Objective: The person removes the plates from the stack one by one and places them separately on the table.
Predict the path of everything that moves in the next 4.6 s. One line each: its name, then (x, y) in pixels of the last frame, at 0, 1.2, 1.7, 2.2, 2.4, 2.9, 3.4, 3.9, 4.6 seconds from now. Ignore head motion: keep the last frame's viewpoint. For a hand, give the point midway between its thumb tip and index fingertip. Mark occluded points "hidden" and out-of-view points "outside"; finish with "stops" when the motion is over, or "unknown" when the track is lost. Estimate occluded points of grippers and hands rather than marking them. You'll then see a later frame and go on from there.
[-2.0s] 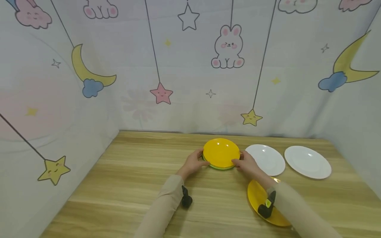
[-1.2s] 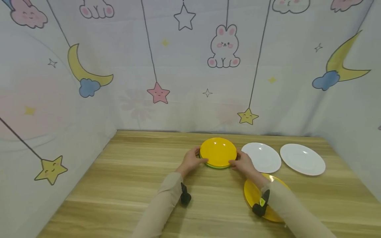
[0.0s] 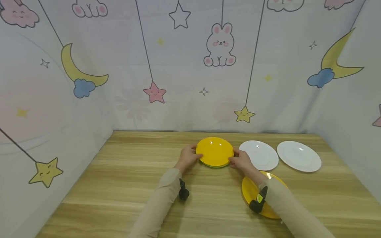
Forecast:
small yellow plate: (214, 151) (203, 151) (189, 147) (180, 147) (178, 147) (176, 152) stops
left hand: (197, 149) (186, 146) (172, 142) (163, 143) (161, 143) (159, 148) (160, 152) stops

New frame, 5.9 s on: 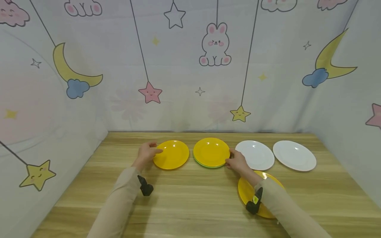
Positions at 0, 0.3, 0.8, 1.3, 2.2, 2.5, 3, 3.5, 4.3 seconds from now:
left hand: (157, 146) (168, 144) (186, 146) (191, 148) (193, 150) (194, 152) (196, 155) (196, 156) (194, 150)

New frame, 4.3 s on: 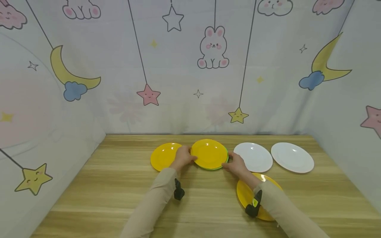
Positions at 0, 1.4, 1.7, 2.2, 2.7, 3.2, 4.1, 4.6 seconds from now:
small yellow plate: (209, 153) (194, 146) (185, 144) (165, 143) (144, 146) (131, 149) (131, 157) (130, 159)
left hand: (192, 153) (176, 143) (167, 142) (147, 142) (126, 146) (113, 151) (113, 162) (112, 165)

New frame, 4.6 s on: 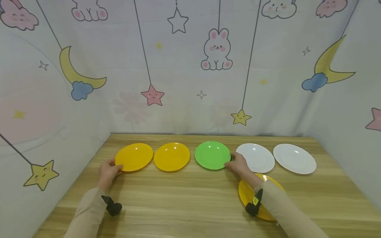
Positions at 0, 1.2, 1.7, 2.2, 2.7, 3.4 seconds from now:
right hand: (224, 158) (227, 155) (229, 151) (228, 153) (226, 154) (224, 157)

